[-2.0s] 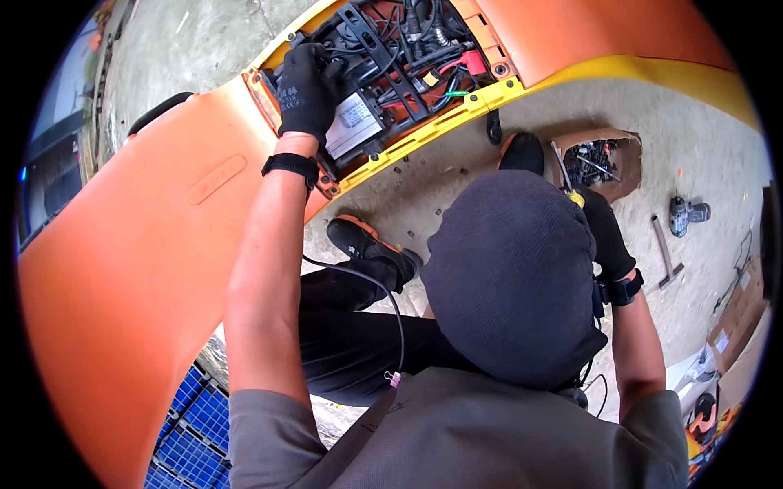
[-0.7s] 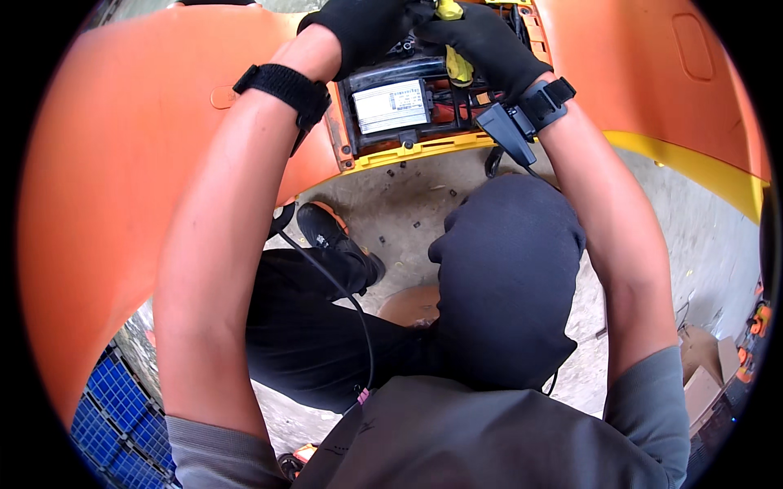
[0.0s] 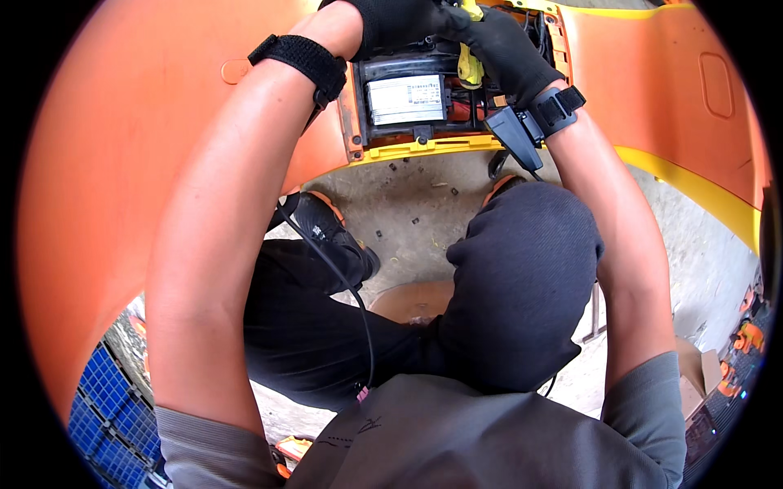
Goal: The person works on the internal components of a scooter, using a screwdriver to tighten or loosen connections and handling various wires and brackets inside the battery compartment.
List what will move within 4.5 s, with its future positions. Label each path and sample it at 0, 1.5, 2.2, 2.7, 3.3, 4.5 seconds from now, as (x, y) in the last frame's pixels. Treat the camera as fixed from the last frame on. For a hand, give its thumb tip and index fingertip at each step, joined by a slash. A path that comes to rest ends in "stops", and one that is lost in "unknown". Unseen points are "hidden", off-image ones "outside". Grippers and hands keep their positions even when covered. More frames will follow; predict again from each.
yellow-handled screwdriver: (470, 17) (427, 92) (427, 83) (440, 80) (474, 71) (453, 98)
left hand: (454, 12)/(449, 8) (451, 6)/(441, 7) (453, 9)/(440, 7) (453, 8)/(439, 7) outside (432, 20)/(414, 19)
right hand: (439, 19)/(437, 20) (401, 134)/(401, 103) (404, 116)/(404, 101) (439, 112)/(425, 92) (474, 72)/(468, 83) (451, 100)/(446, 120)

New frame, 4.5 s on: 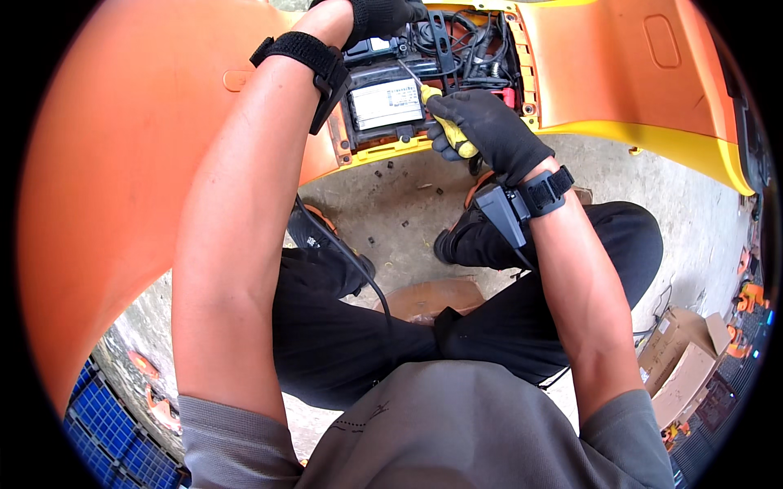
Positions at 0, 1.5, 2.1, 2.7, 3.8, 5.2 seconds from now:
yellow-handled screwdriver: (431, 97) (377, 93) (372, 90) (407, 91) (438, 97) (370, 104)
left hand: (406, 29)/(390, 30) (409, 16)/(404, 19) (411, 13)/(405, 14) (416, 15)/(409, 14) (408, 17)/(403, 20) (410, 22)/(405, 22)
right hand: (429, 98)/(427, 118) (362, 93)/(355, 107) (342, 93)/(347, 106) (393, 100)/(389, 114) (444, 95)/(437, 114) (343, 115)/(343, 120)

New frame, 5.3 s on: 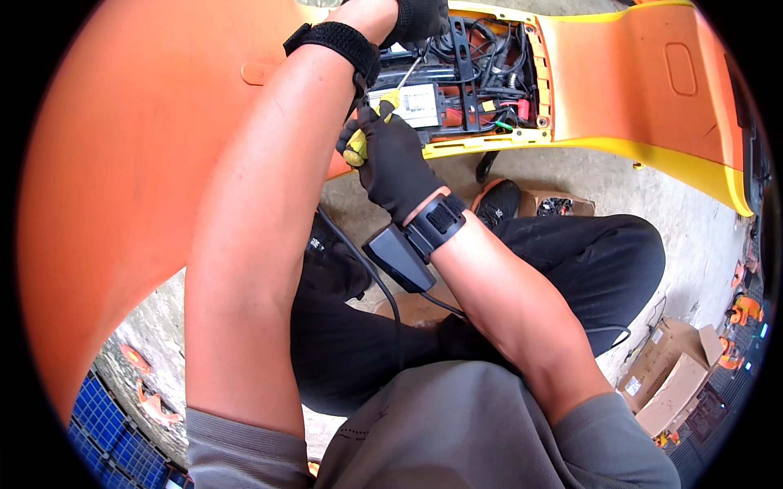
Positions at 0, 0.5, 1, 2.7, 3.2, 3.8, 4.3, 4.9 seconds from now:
yellow-handled screwdriver: (389, 100) (384, 92) (465, 90) (559, 222) hidden hidden hidden hidden
small metal socket wrench: hidden hidden hidden hidden hidden (460, 30) (447, 41) (432, 40)
left hand: (430, 24)/(425, 25) (432, 23)/(428, 25) (446, 22)/(429, 18) (521, 93)/(496, 101) outside (408, 104)/(389, 75) (464, 218)/(463, 205) (463, 221)/(467, 200)
right hand: (357, 114)/(358, 117) (338, 117)/(344, 109) (457, 124)/(448, 108) (586, 217)/(587, 210) (485, 33)/(488, 10) (466, 19)/(463, 28) (443, 28)/(439, 32) (437, 31)/(441, 26)

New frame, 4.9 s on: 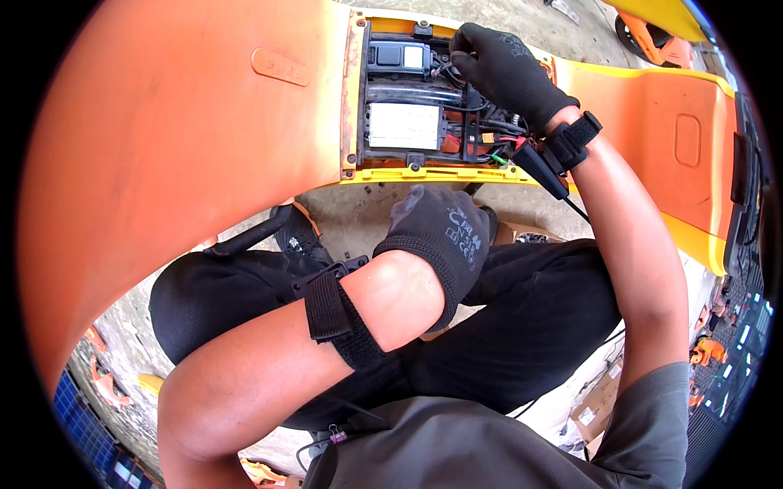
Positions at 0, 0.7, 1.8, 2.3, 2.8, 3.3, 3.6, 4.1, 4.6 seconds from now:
left hand: (447, 251)/(454, 230) (449, 247)/(453, 230) (449, 246)/(454, 228) (447, 243)/(453, 227) (446, 246)/(450, 228) (436, 257)/(452, 228) (438, 254)/(451, 228) (439, 255)/(453, 229) (431, 259)/(450, 230)

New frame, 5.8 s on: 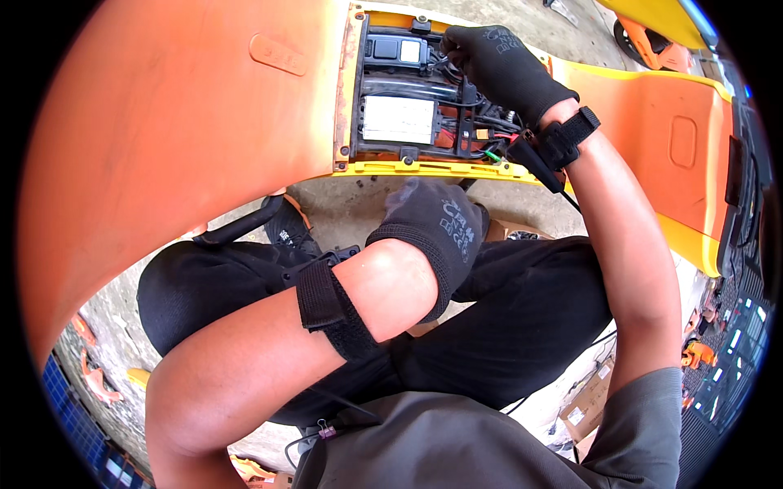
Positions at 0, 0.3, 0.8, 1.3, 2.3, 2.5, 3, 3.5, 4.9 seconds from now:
left hand: (436, 243)/(444, 223) (438, 239)/(446, 220) (432, 250)/(445, 225) (429, 252)/(445, 224) (428, 252)/(445, 222) (427, 252)/(446, 219) (419, 263)/(445, 221) (418, 262)/(444, 221) (433, 246)/(444, 221)
right hand: (452, 48)/(450, 44) (464, 42)/(464, 40) (453, 48)/(457, 53) (468, 59)/(458, 57) (456, 52)/(456, 57) (455, 58)/(454, 58) (464, 45)/(466, 46) (459, 47)/(461, 53) (471, 48)/(469, 56)

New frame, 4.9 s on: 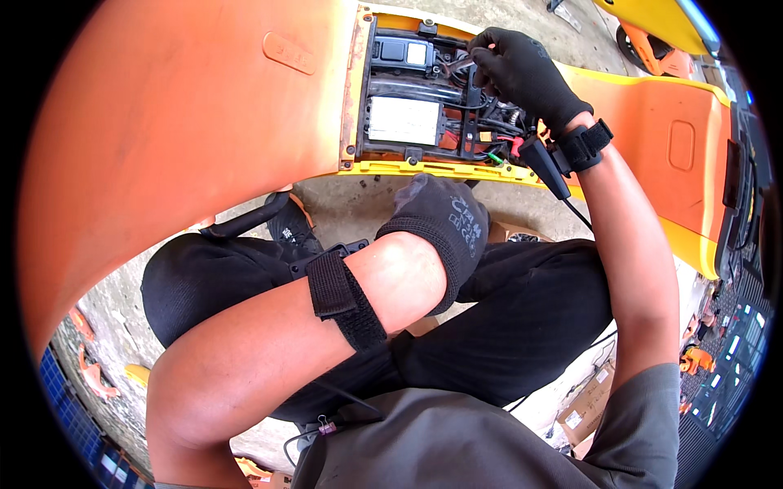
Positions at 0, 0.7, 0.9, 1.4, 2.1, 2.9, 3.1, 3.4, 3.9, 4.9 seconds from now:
right hand: (477, 52)/(475, 59) (469, 56)/(469, 62) (472, 60)/(464, 55) (474, 50)/(470, 46) (463, 62)/(472, 62) (476, 56)/(480, 56) (473, 57)/(478, 62) (467, 64)/(475, 68) (461, 78)/(468, 80) (470, 63)/(470, 67)

